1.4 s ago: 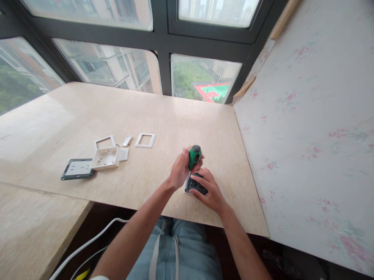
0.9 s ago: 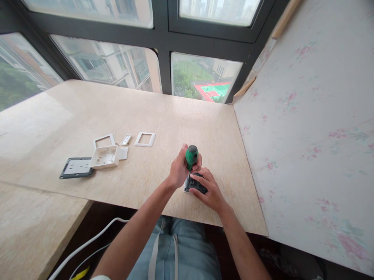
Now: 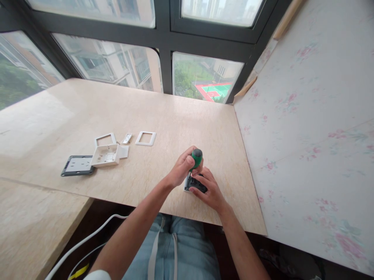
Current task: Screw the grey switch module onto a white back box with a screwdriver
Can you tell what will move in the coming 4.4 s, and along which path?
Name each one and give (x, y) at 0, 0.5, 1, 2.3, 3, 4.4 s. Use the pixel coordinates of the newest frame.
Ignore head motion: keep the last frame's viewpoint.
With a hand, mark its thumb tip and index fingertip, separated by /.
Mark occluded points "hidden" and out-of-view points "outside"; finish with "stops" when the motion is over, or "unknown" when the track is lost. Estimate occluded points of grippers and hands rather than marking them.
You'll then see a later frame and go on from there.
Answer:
left hand: (191, 157)/(198, 163) (183, 153)/(195, 170) (185, 146)/(201, 164) (187, 149)/(199, 162) (190, 154)/(199, 158) (183, 152)/(198, 165)

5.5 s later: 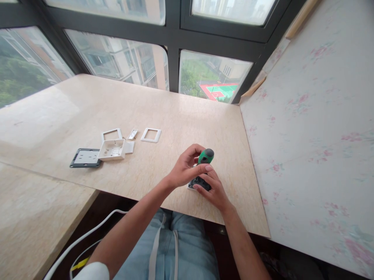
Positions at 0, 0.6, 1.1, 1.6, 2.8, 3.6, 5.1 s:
green and black screwdriver: (205, 159) (199, 152) (202, 155) (200, 152) (201, 155) (178, 153) (181, 169)
left hand: (212, 168)/(205, 159) (199, 155)/(202, 147) (199, 150)/(207, 159) (199, 153)/(200, 154) (195, 147)/(206, 164) (189, 147)/(181, 149) (188, 175)/(185, 167)
right hand: (195, 185)/(194, 176) (195, 185)/(194, 173) (196, 185)/(194, 173) (196, 185)/(195, 173) (195, 185)/(194, 174) (193, 189)/(195, 170) (198, 188)/(190, 168)

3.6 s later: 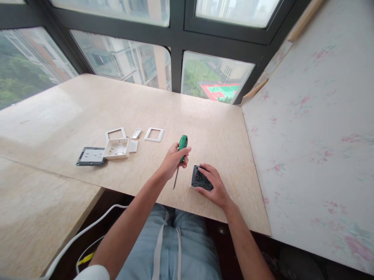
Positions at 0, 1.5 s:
green and black screwdriver: (182, 152) (184, 168)
left hand: (193, 147)/(185, 149) (191, 174)/(188, 166)

